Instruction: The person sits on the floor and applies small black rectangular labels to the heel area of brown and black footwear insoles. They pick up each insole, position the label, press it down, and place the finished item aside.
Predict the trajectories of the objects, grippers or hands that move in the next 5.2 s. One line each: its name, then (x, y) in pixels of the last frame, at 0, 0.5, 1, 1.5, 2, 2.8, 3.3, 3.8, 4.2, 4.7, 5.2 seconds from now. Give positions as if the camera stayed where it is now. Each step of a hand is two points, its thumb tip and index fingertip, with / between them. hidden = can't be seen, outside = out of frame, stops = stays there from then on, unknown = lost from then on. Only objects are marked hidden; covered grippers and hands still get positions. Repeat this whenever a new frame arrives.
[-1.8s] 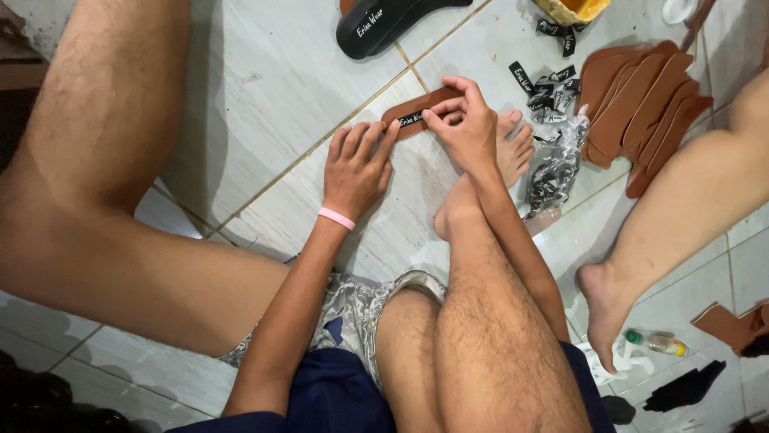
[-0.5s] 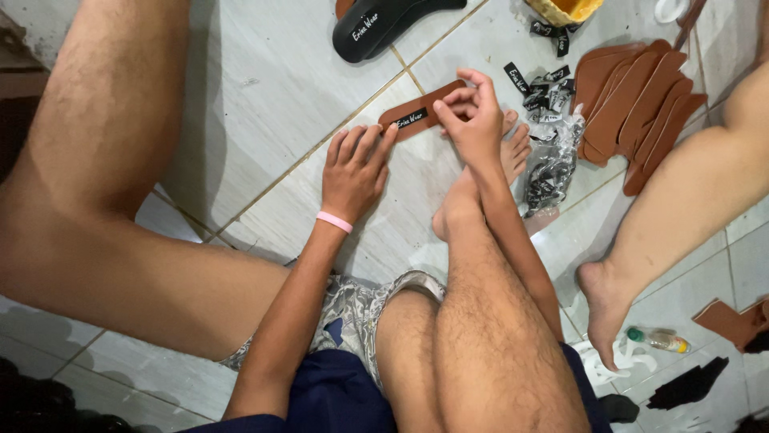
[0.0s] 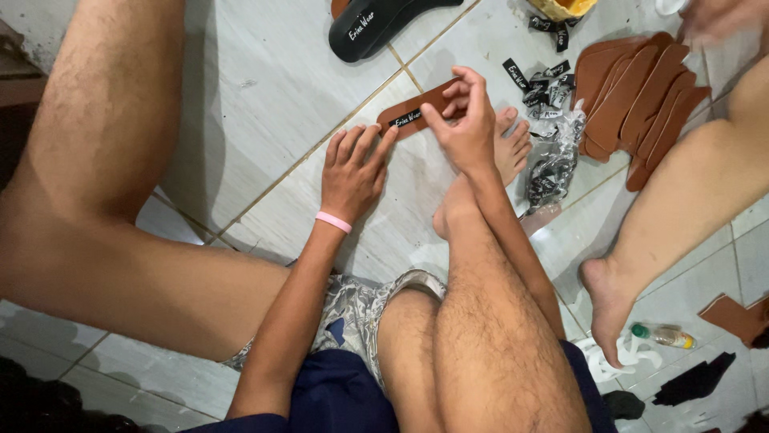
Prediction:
two-sided brown and black insole: (422, 109) (422, 109) (422, 109) (422, 109) (422, 109) (422, 109) (422, 109) (403, 112) (396, 109) stops
black label with white lettering: (407, 118) (406, 114) (401, 126) (398, 128) (396, 135) (393, 134) (392, 129) (389, 119) (390, 128) stops
left hand: (382, 160)/(392, 127) (380, 158)/(390, 122) (378, 162)/(385, 132) (376, 164)/(381, 134) (376, 166)/(385, 137) (373, 165)/(379, 140) (367, 163)/(372, 136) (389, 138)/(369, 113) (391, 158)/(365, 132) (380, 158)/(372, 134) (378, 156)/(384, 137)
right hand: (425, 110)/(454, 69) (422, 108)/(459, 64) (413, 117)/(443, 78) (410, 123)/(439, 84) (393, 133)/(426, 92) (393, 134)/(427, 93) (409, 116)/(440, 82) (441, 93)/(469, 69) (434, 94)/(461, 75) (396, 128)/(422, 94) (401, 116)/(414, 88)

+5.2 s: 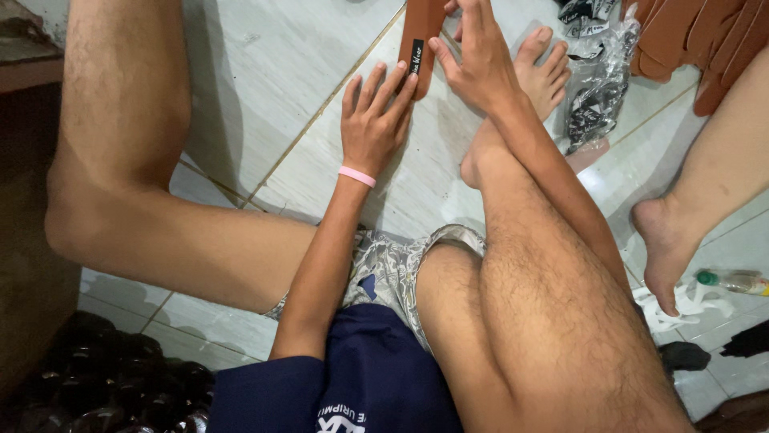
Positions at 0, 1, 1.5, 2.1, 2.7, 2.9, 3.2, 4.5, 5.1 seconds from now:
two-sided brown and black insole: (421, 38) (424, 26) (415, 16) (420, 16) (415, 21) (411, 29) (427, 45) (438, 57) (436, 60)
black label with white lettering: (416, 59) (417, 53) (408, 44) (413, 43) (409, 51) (399, 55) (412, 61) hidden hidden
left hand: (406, 103)/(413, 75) (406, 100)/(412, 77) (401, 89)/(408, 53) (406, 83)/(404, 53) (415, 83)/(392, 41) (398, 90)/(388, 42) (399, 91)/(388, 34) (409, 91)/(406, 61) (399, 99)/(392, 66)
right hand: (433, 43)/outside (437, 37)/outside (426, 33)/outside (432, 23)/outside (436, 20)/outside (460, 1)/outside (460, 2)/outside outside outside

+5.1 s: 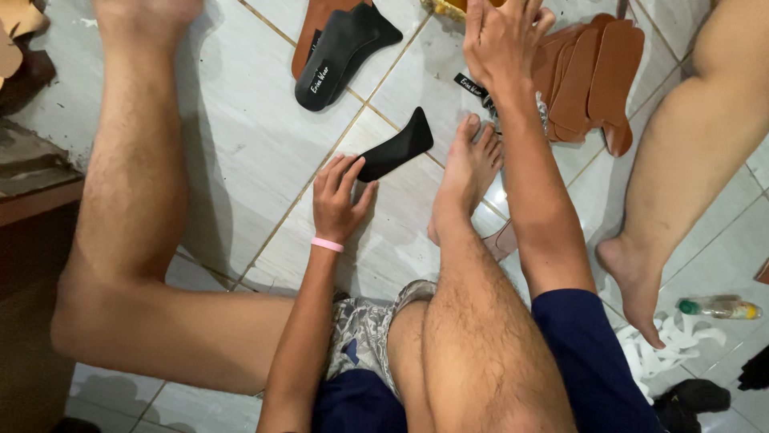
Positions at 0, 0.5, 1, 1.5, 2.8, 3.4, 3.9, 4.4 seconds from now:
two-sided brown and black insole: (396, 149) (398, 148) (390, 130) (393, 124) stops
left hand: (372, 182)/(361, 158) (374, 181)/(361, 159) (383, 174)/(360, 152) (383, 197)/(383, 169) stops
right hand: (476, 1)/outside (542, 21)/(529, 14) (517, 83)/(525, 47) (400, 172)/(379, 156) (402, 167)/(382, 151) (408, 154)/(392, 137) stops

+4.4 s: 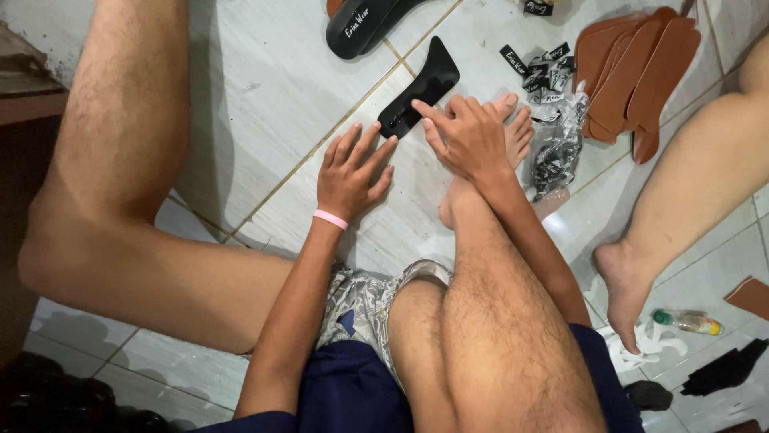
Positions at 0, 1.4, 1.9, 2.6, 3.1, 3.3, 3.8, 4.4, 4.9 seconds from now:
black label with white lettering: (513, 61) (513, 61) (505, 60) (422, 152) (422, 140) (420, 136) (409, 114) stops
left hand: (387, 167)/(394, 139) (385, 167)/(392, 139) (368, 153)/(363, 124) (415, 159)/(416, 149) (408, 150)/(411, 142) (406, 147)/(405, 138) (389, 156)/(397, 132) (393, 154)/(398, 124) (392, 155)/(397, 123)
right hand: (426, 121)/(414, 99) (481, 107)/(492, 76) (499, 64)/(522, 14) (431, 156)/(433, 117) (440, 134)/(449, 88) (434, 127)/(448, 83) (424, 107)/(443, 62) (420, 101)/(440, 57) (419, 101)/(437, 59)

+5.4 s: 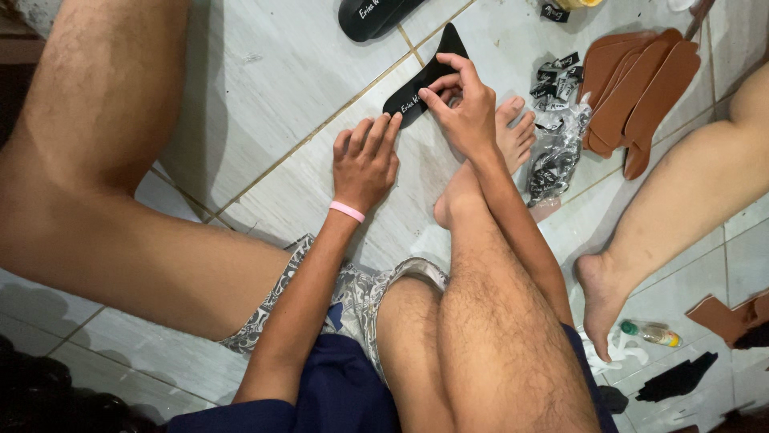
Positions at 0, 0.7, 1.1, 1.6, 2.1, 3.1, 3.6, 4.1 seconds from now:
right hand: (423, 91)/(439, 55) (424, 90)/(440, 55) (424, 90)/(439, 56) (426, 88)/(442, 56) (407, 108)/(437, 51) (423, 85)/(455, 40) (414, 93)/(451, 41) (434, 76)/(458, 37)

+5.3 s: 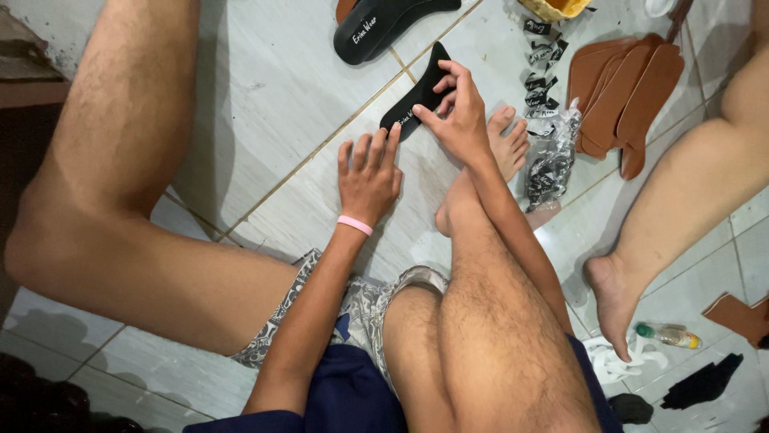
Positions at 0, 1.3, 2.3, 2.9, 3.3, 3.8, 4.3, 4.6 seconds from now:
two-sided brown and black insole: (419, 96) (419, 87) (415, 77) (403, 84) (403, 86) stops
black label with white lettering: (408, 117) (404, 106) (403, 97) (392, 105) (392, 105) (399, 104) stops
left hand: (391, 166)/(395, 126) (405, 136)/(368, 91) (395, 105)/(373, 69) (382, 109)/(367, 79) (387, 107)/(373, 80) (393, 104)/(377, 81) (386, 118)/(373, 87) (389, 120)/(376, 88)
right hand: (416, 110)/(442, 63) (462, 82)/(476, 59) (411, 90)/(436, 45) (393, 100)/(422, 51) (391, 104)/(423, 53) (407, 94)/(433, 48) stops

